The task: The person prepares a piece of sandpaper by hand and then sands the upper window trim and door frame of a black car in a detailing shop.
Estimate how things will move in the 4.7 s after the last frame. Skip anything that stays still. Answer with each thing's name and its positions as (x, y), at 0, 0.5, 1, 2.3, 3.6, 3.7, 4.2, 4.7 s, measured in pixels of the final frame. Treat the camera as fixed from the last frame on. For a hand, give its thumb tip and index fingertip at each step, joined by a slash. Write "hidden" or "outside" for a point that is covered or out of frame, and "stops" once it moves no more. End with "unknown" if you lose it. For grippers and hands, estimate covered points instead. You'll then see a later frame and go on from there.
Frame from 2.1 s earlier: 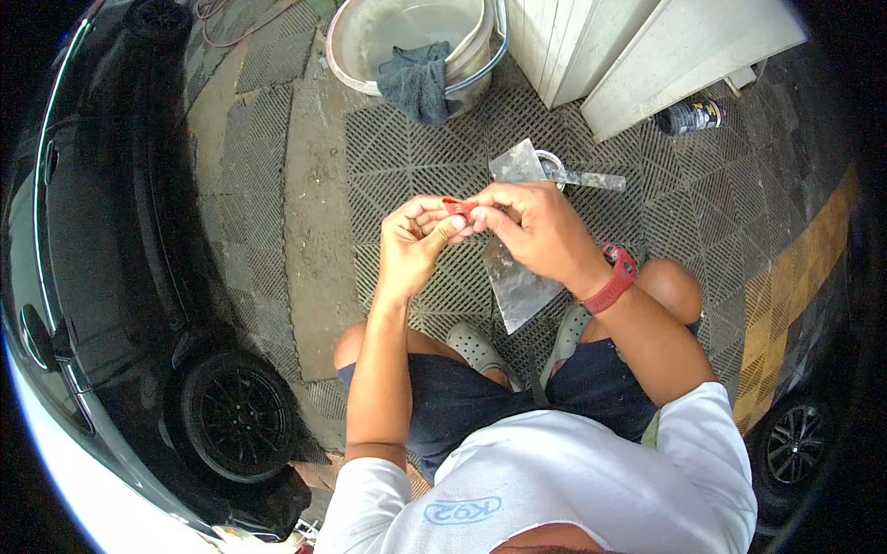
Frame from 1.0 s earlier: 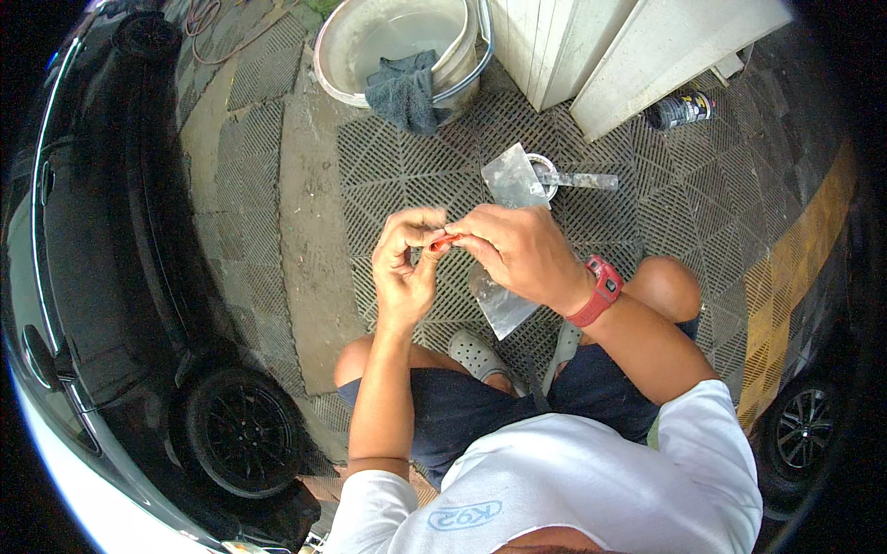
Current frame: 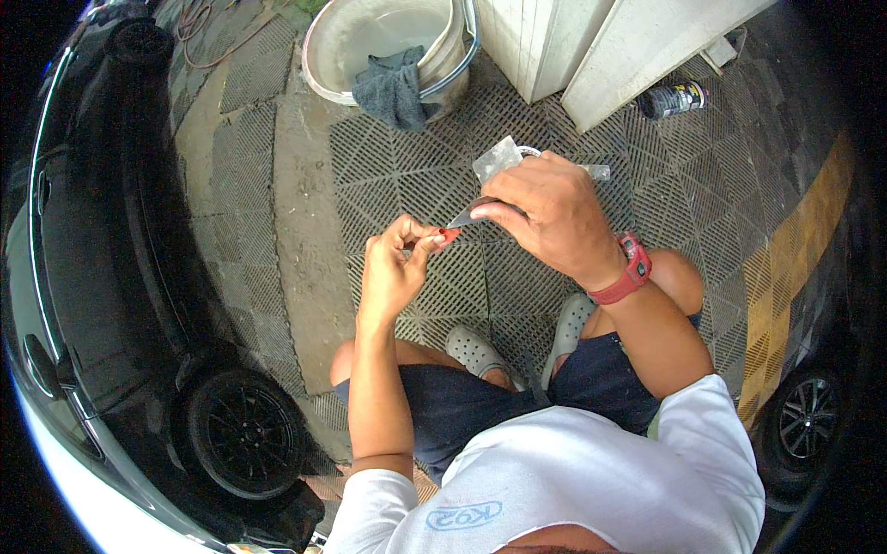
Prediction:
small red hardener tube: (446, 235) (463, 246) (463, 250) (470, 256) (457, 243) (457, 243) (447, 236) (482, 247)
metal putty spreader with dark grip edge: (478, 212) (480, 223) (514, 221) (522, 241) (513, 235) (514, 235) (506, 221) (545, 128)
left hand: (438, 235)/(432, 241) (459, 246)/(450, 251) (457, 247)/(449, 248) (460, 257)/(453, 258) (446, 245)/(448, 240) (447, 246)/(449, 242) (439, 234)/(445, 229) (474, 248)/(472, 242)
right hand: (484, 215)/(500, 199) (481, 225)/(495, 210) (494, 197)/(506, 186) (494, 215)/(503, 214) (488, 203)/(498, 202) (489, 202)/(497, 204) (491, 181)/(497, 183) (558, 118)/(560, 98)

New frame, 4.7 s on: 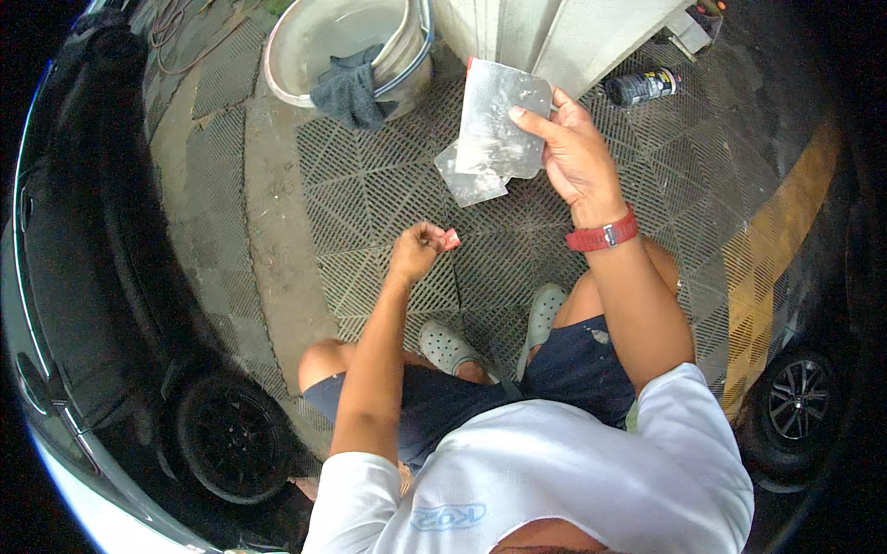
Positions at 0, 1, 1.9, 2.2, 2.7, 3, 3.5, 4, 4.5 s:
small red hardener tube: (449, 240) (410, 220) (385, 205) (399, 209) (463, 234) stops
metal putty spreader with dark grip edge: (502, 119) (465, 200) (453, 212) (468, 173) (505, 133) (499, 136) (104, 182) hidden hidden
square metal putty spreader: (468, 180) (468, 180) (468, 180) (460, 170) (452, 162) (452, 170) hidden hidden hidden
left hand: (442, 240)/(440, 235) (398, 227)/(392, 213) (371, 204)/(370, 197) (391, 214)/(390, 207) (448, 181)/(451, 183) (442, 170)/(445, 169) (134, 246)/(159, 203) unknown
right hand: (514, 109)/(517, 88) (482, 195)/(467, 164) (457, 198)/(436, 169) (478, 158)/(469, 129) (516, 118)/(518, 90) (505, 129)/(510, 100) (216, 260)/(49, 215) unknown

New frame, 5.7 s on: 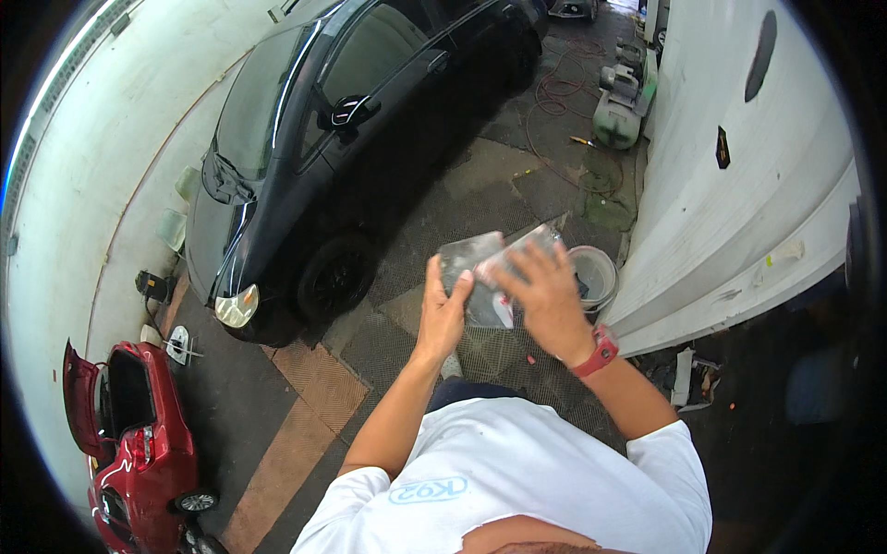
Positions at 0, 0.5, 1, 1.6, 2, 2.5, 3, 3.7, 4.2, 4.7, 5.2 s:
metal putty spreader with dark grip edge: (521, 260) (438, 211) (380, 181) (382, 145) (394, 179) (402, 139) (352, 185) (382, 209) (404, 162) (357, 189) (368, 160)
square metal putty spreader: (474, 280) (390, 219) (350, 184) (357, 161) (341, 152) (356, 170) (327, 176) (329, 171) (367, 189) (340, 188) (343, 187)
left hand: (463, 273)/(452, 257) (384, 221)/(384, 212) (348, 194)/(343, 187) (349, 164)/(350, 159) (341, 160)/(341, 158) (351, 169)/(354, 164) (330, 182)/(327, 181) (328, 179)/(326, 178) (355, 183)/(362, 182) (339, 189)/(338, 188) (340, 188)/(337, 185)
right hand: (529, 292)/(497, 273) (451, 241)/(418, 217) (386, 204)/(361, 196) (391, 160)/(374, 136) (395, 169)/(398, 161) (407, 151)/(396, 138) (368, 197)/(344, 192) (382, 195)/(384, 188) (409, 171)/(402, 157) (378, 195)/(349, 194) (380, 172)/(357, 170)

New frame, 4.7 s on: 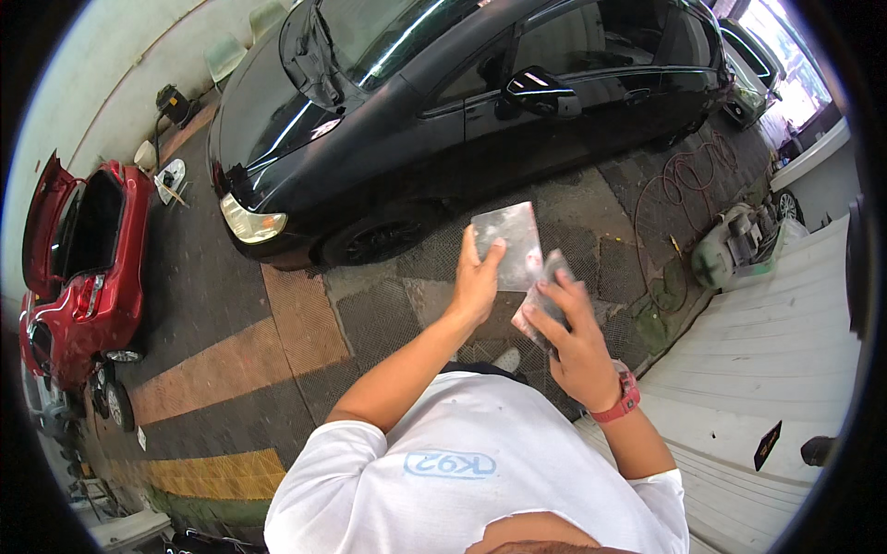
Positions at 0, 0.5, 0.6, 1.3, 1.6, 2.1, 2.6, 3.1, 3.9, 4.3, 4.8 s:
metal putty spreader with dark grip edge: (546, 299) (582, 265) (559, 272) (558, 308) (622, 271) (666, 267) (668, 183) (637, 147) (659, 139) (658, 178) (682, 188)
square metal putty spreader: (509, 247) (517, 258) (515, 254) (532, 254) (585, 273) (618, 231) (636, 191) (611, 128) (637, 151) (623, 151) (648, 160)
left hand: (502, 240)/(494, 223) (509, 248)/(500, 227) (510, 246)/(503, 226) (528, 250)/(518, 235) (578, 253)/(569, 237) (617, 224)/(608, 209) (633, 176)/(619, 167) (602, 118)/(596, 115) (629, 138)/(615, 133) (619, 142)/(611, 137) (646, 151)/(636, 145)
right hand: (564, 330)/(535, 306) (585, 294)/(560, 266) (568, 311)/(554, 273) (573, 332)/(559, 310) (620, 294)/(622, 260) (676, 264)/(667, 247) (668, 210)/(658, 180) (644, 167)/(632, 141) (668, 164)/(649, 140) (669, 197)/(657, 174) (692, 188)/(682, 175)

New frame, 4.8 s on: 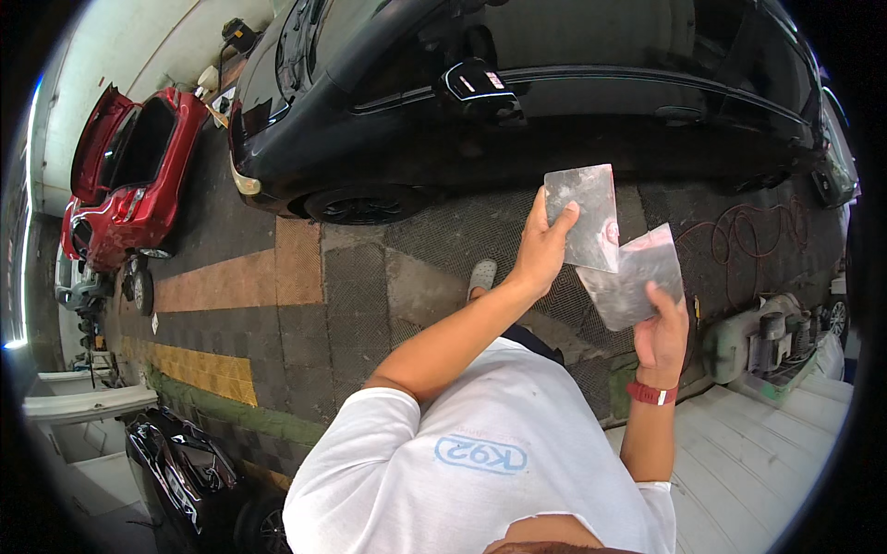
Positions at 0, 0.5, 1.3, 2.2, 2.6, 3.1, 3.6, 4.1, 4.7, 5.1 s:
metal putty spreader with dark grip edge: (633, 277) (640, 304) (641, 269) (644, 267) (645, 286) (641, 312) (648, 287) (660, 281) (665, 303) (676, 273)
square metal putty spreader: (582, 217) (616, 259) (602, 235) (613, 235) (601, 222) (609, 247) (587, 205) (622, 253) (609, 276) (625, 234)
left hand: (577, 203)/(575, 188) (607, 241)/(612, 217) (595, 219)/(595, 203) (602, 220)/(603, 201) (598, 211)/(596, 192) (606, 235)/(610, 211) (579, 194)/(569, 170) (616, 233)/(617, 209) (618, 247)/(628, 225) (623, 230)/(619, 203)
right hand: (645, 286)/(647, 255) (663, 295)/(667, 264) (649, 301)/(641, 258) (642, 306)/(640, 265) (654, 295)/(659, 259) (657, 301)/(656, 278) (620, 309)/(617, 287) (652, 296)/(670, 257) (681, 302)/(680, 272) (649, 300)/(652, 264)

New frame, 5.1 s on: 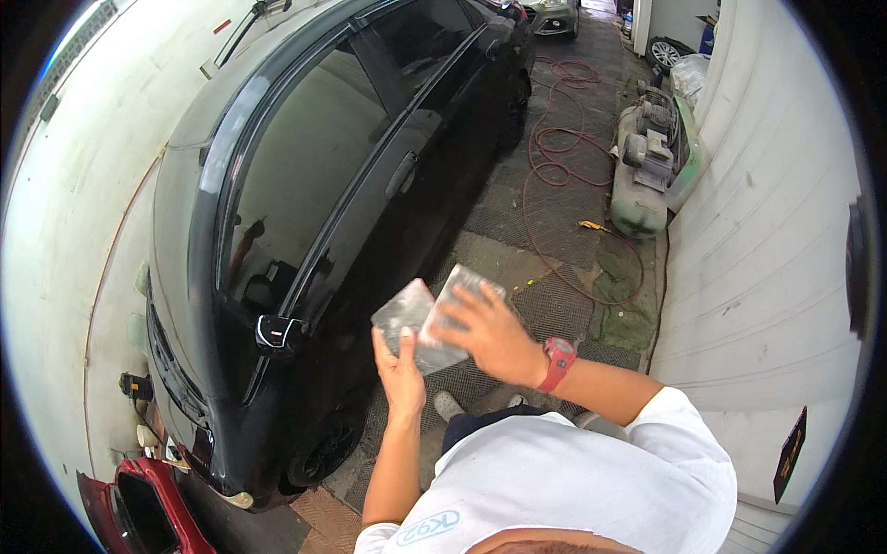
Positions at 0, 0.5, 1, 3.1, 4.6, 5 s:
metal putty spreader with dark grip edge: (460, 305) (473, 302) (462, 315) (499, 131) (523, 45) (523, 46)
square metal putty spreader: (413, 327) (403, 324) (409, 325) (472, 146) (497, 48) (490, 48)
left hand: (403, 332)/(391, 315) (390, 328)/(376, 310) (399, 331)/(384, 316) (471, 142)/(462, 148) (492, 43)/(487, 46) (484, 44)/(474, 47)
right hand: (471, 338)/(434, 328) (477, 333)/(450, 315) (468, 350)/(440, 339) (504, 143)/(489, 125) (532, 54)/(518, 42) (524, 44)/(515, 42)

